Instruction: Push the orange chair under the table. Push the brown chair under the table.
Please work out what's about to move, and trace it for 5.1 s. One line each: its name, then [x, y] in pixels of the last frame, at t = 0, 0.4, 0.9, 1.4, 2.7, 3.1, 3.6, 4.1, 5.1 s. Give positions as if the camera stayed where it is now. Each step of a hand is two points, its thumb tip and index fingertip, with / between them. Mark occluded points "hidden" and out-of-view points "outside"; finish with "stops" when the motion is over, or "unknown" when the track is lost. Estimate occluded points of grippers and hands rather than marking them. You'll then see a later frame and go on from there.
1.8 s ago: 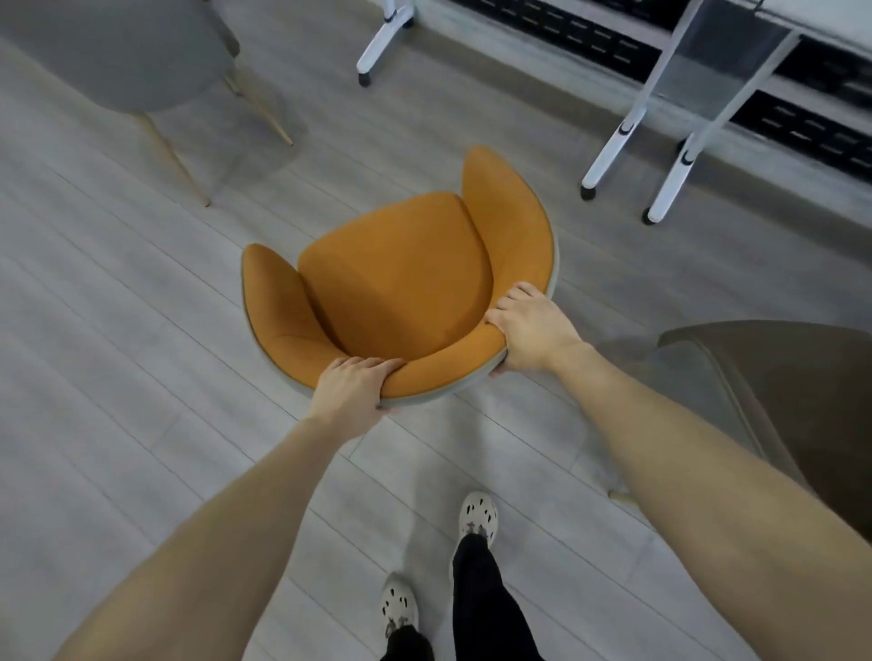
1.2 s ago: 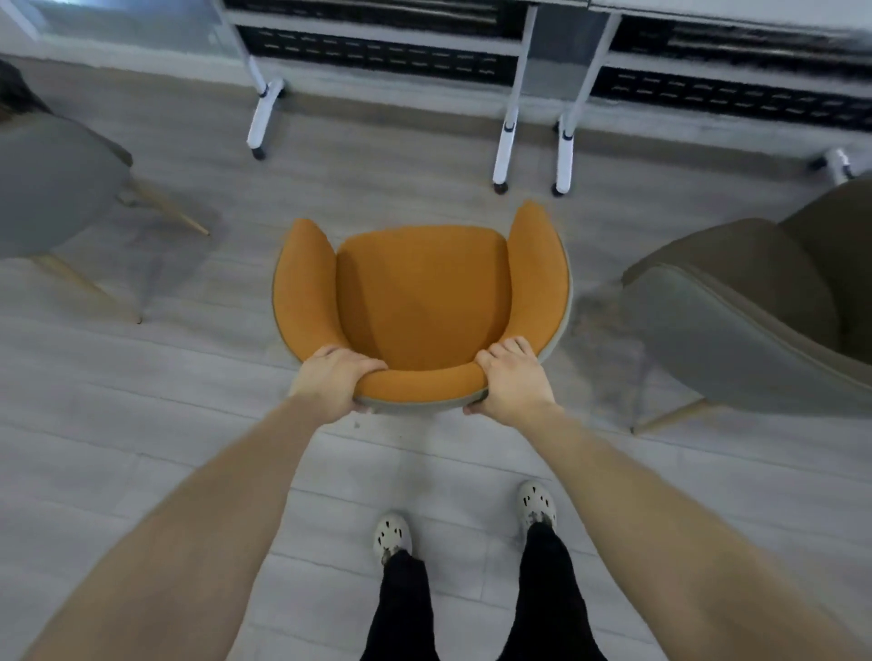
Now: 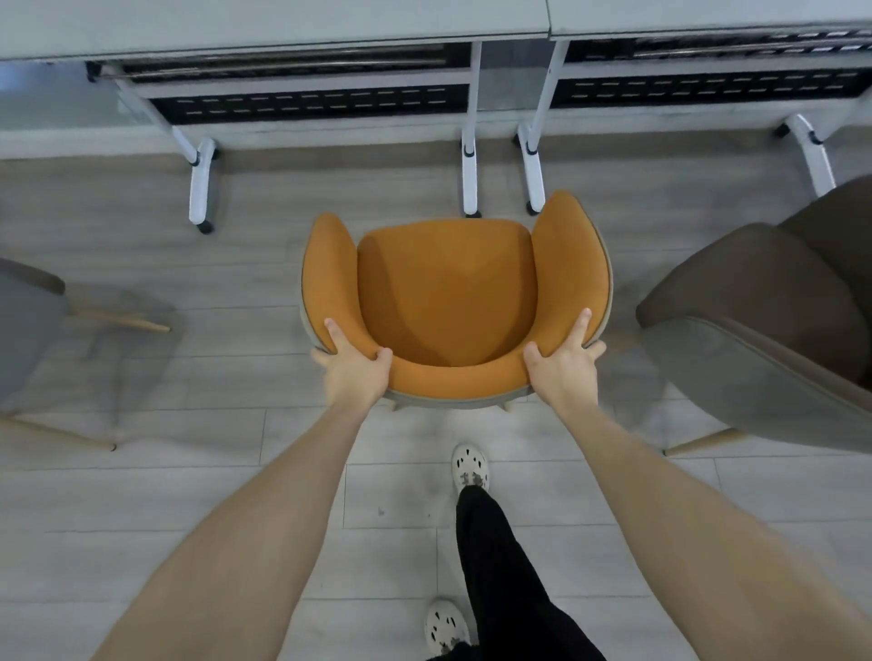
orange chair with grey back: [454, 303] [458, 207] [458, 143] [458, 137] [393, 175] stops
brown chair with grey back: [25, 320] [25, 320] [25, 320] [25, 320] [25, 320] [25, 320] [25, 320] [25, 320] outside
left hand: [383, 349]/[326, 320] [394, 233]/[342, 208] [396, 153]/[351, 129] [405, 133]/[356, 114] outside outside outside outside outside
right hand: [534, 345]/[591, 310] [530, 219]/[583, 188] [519, 139]/[569, 114] [518, 123]/[567, 100] outside outside outside outside outside

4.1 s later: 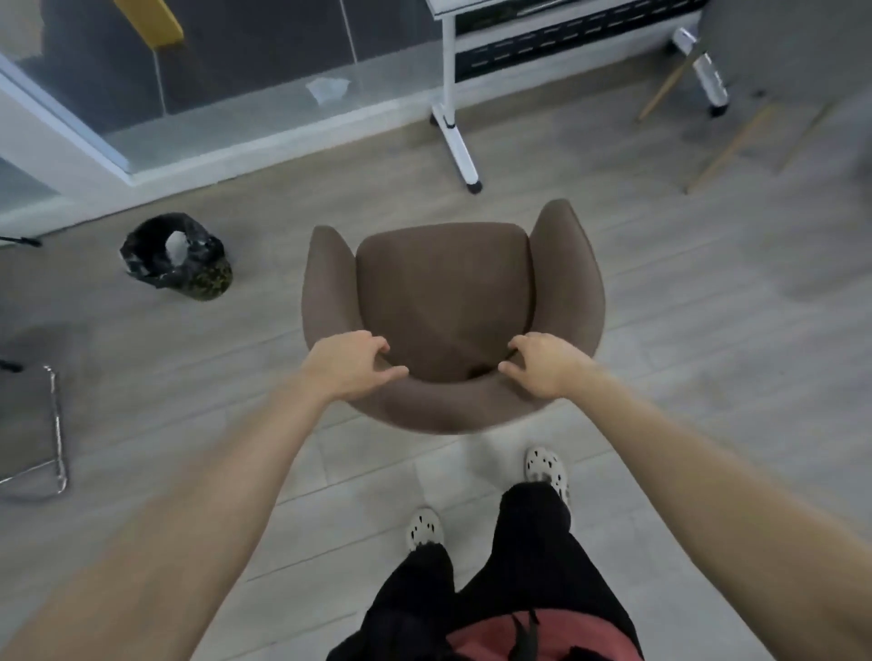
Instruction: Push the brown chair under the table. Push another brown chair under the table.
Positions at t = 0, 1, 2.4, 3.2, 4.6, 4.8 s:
brown chair with grey back: [450, 316] [482, 295] [514, 107] [488, 131] stops
left hand: [410, 365]/[386, 349] [423, 397]/[440, 364] [497, 124]/[508, 100] [619, 74]/[623, 53] outside outside
right hand: [501, 362]/[516, 350] [521, 412]/[542, 364] [579, 111]/[586, 86] [685, 95]/[692, 77] outside outside

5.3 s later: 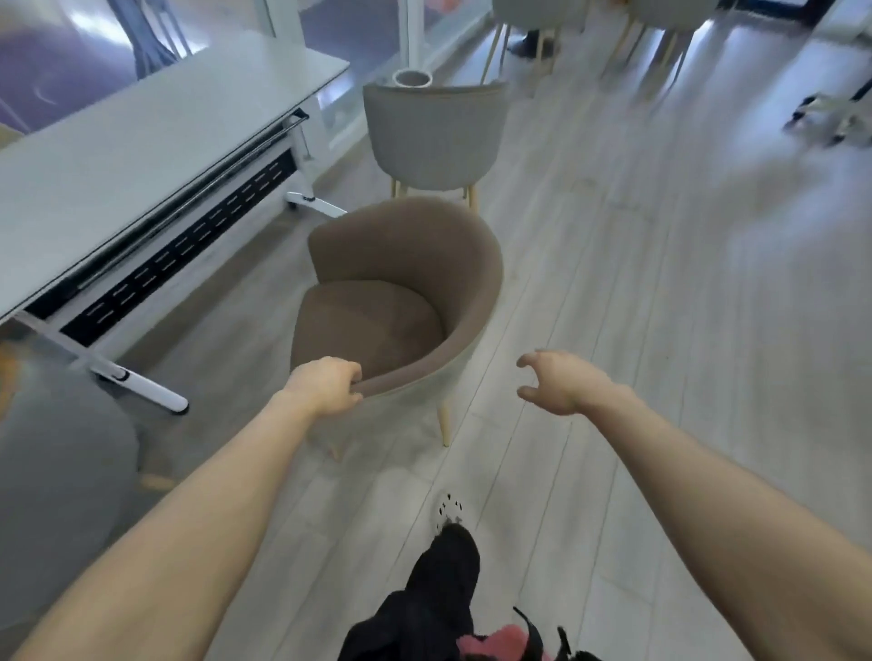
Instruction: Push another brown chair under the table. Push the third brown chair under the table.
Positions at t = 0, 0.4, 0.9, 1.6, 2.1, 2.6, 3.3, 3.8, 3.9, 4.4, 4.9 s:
brown chair with grey back: [395, 313] [395, 313] [395, 313] [371, 340] [351, 337] [291, 325] [211, 301] [196, 304] [193, 302] stops
left hand: [363, 395]/[358, 378] [373, 319]/[364, 310] [406, 305]/[392, 319] [494, 322]/[462, 318] [443, 345]/[418, 334] [325, 356]/[307, 340] [188, 324]/[178, 306] [170, 328]/[163, 305] [176, 324]/[161, 304] [275, 209]/[270, 199] [402, 145]/[397, 138]
right hand: [520, 387]/[524, 360] [487, 276]/[492, 268] [452, 227]/[444, 223] [490, 249]/[455, 246] [461, 272]/[428, 263] [372, 289]/[349, 274] [250, 267]/[238, 252] [236, 270]/[227, 254] [239, 264]/[224, 248] [379, 204]/[386, 196] [468, 141]/[473, 137]

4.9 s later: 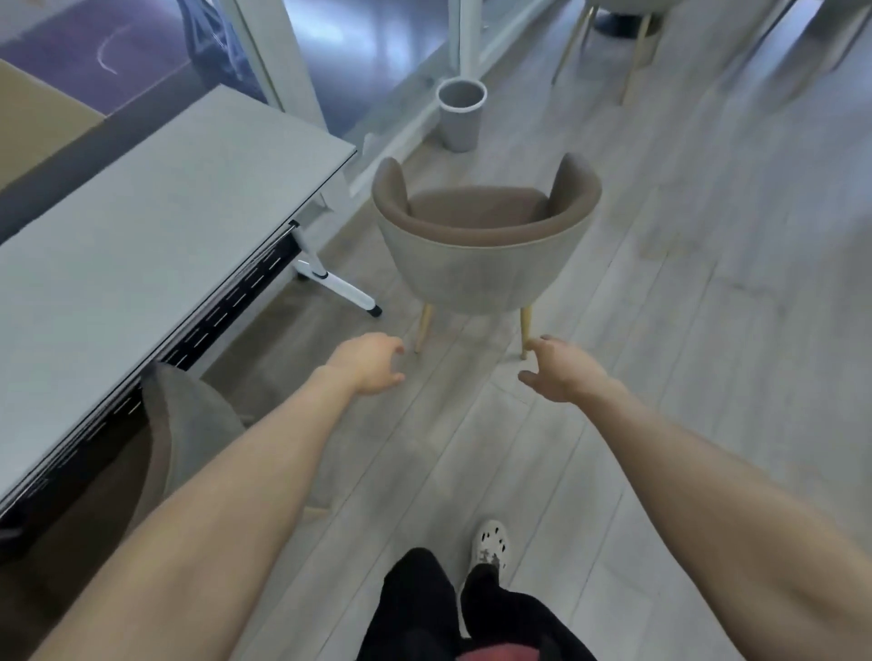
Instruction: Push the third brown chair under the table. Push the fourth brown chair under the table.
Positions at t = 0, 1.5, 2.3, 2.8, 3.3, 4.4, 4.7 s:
brown chair with grey back: [484, 234] [499, 224] [431, 264] [368, 247] [358, 247] [329, 275] [329, 275]
left hand: [405, 376]/[402, 347] [496, 290]/[485, 269] [500, 318]/[476, 300] [416, 284]/[395, 266] [406, 269]/[386, 254] outside outside
right hand: [520, 371]/[529, 346] [573, 260]/[555, 239] [541, 249]/[512, 235] [459, 227]/[436, 215] [445, 211]/[422, 200] [329, 504]/[292, 495] outside

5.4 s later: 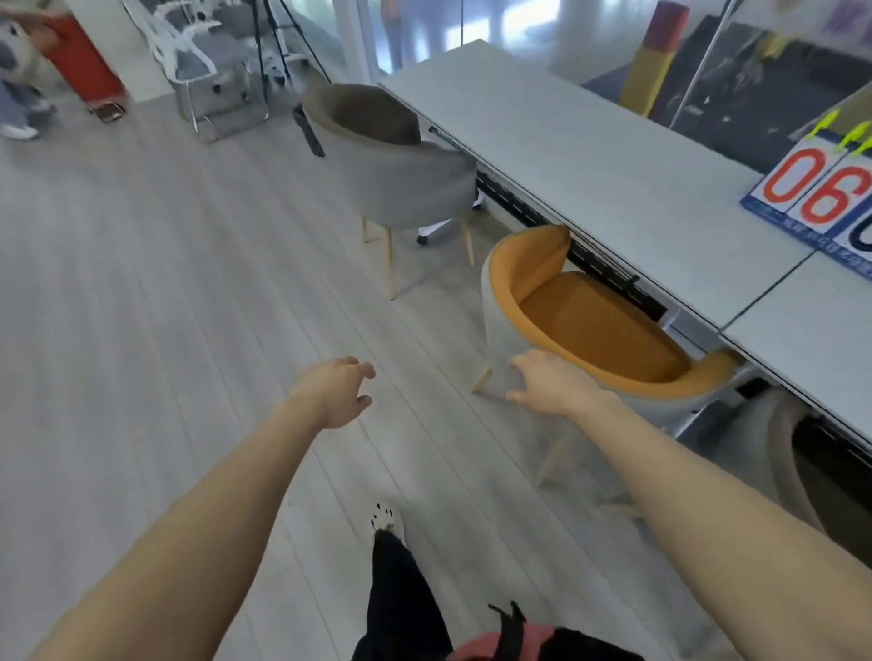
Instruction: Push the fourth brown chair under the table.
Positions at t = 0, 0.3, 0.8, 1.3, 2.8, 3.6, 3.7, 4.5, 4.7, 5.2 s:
brown chair with grey back: [388, 157] [388, 157] [388, 157] [388, 157] [379, 186] [378, 224] [381, 225] [403, 228] [405, 228] [407, 237]
left hand: [370, 396]/[370, 371] [334, 283]/[341, 270] [332, 174]/[340, 170] [325, 112]/[335, 112] [287, 148]/[305, 146] [267, 180]/[290, 177] [269, 179]/[292, 176] [289, 175]/[311, 170] [287, 174]/[308, 171] [283, 178]/[305, 175]
right hand: [506, 392]/[513, 366] [437, 300]/[452, 283] [401, 202]/[418, 200] [373, 147]/[390, 149] [301, 167]/[324, 167] [283, 204]/[310, 202] [287, 205]/[313, 201] [311, 200]/[334, 195] [306, 199]/[331, 196] [304, 205]/[330, 200]

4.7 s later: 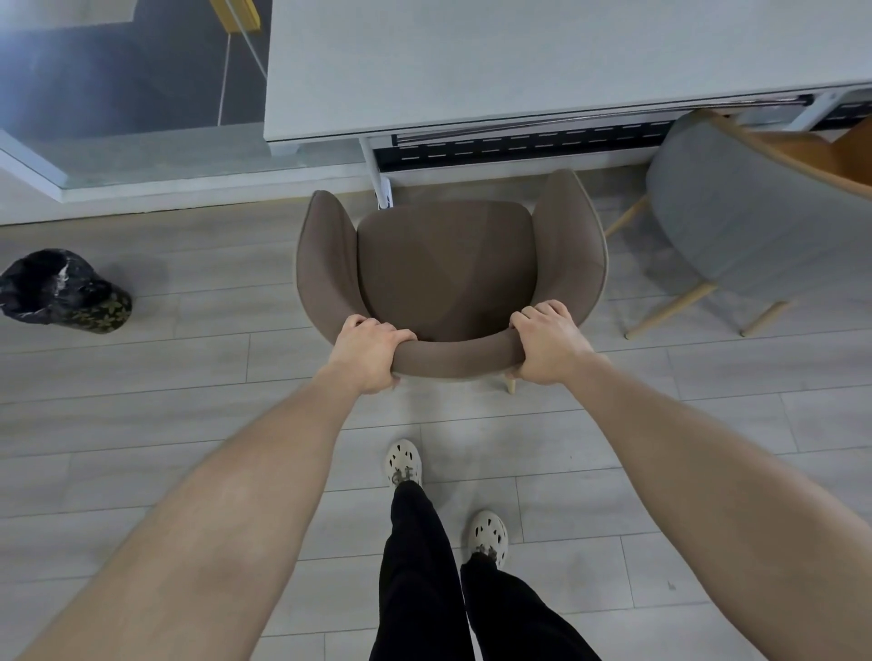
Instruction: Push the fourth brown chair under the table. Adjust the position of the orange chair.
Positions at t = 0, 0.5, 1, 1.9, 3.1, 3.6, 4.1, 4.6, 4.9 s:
orange chair with grey back: [766, 202] [766, 202] [766, 202] [766, 202] [757, 218] [757, 238] [721, 286] [710, 255] [710, 250]
brown chair with grey back: [450, 279] [452, 285] [451, 288] [364, 305] stops
left hand: [399, 381]/[412, 343] [403, 390]/[418, 353] [407, 409]/[416, 349] [763, 283]/[743, 267] outside/[859, 230] outside/[868, 277] [841, 382]/[828, 342] [813, 331]/[809, 296] [809, 324]/[807, 291]
right hand: [505, 373]/[518, 334] [515, 382]/[526, 339] [520, 381]/[520, 339] outside outside outside outside outside outside

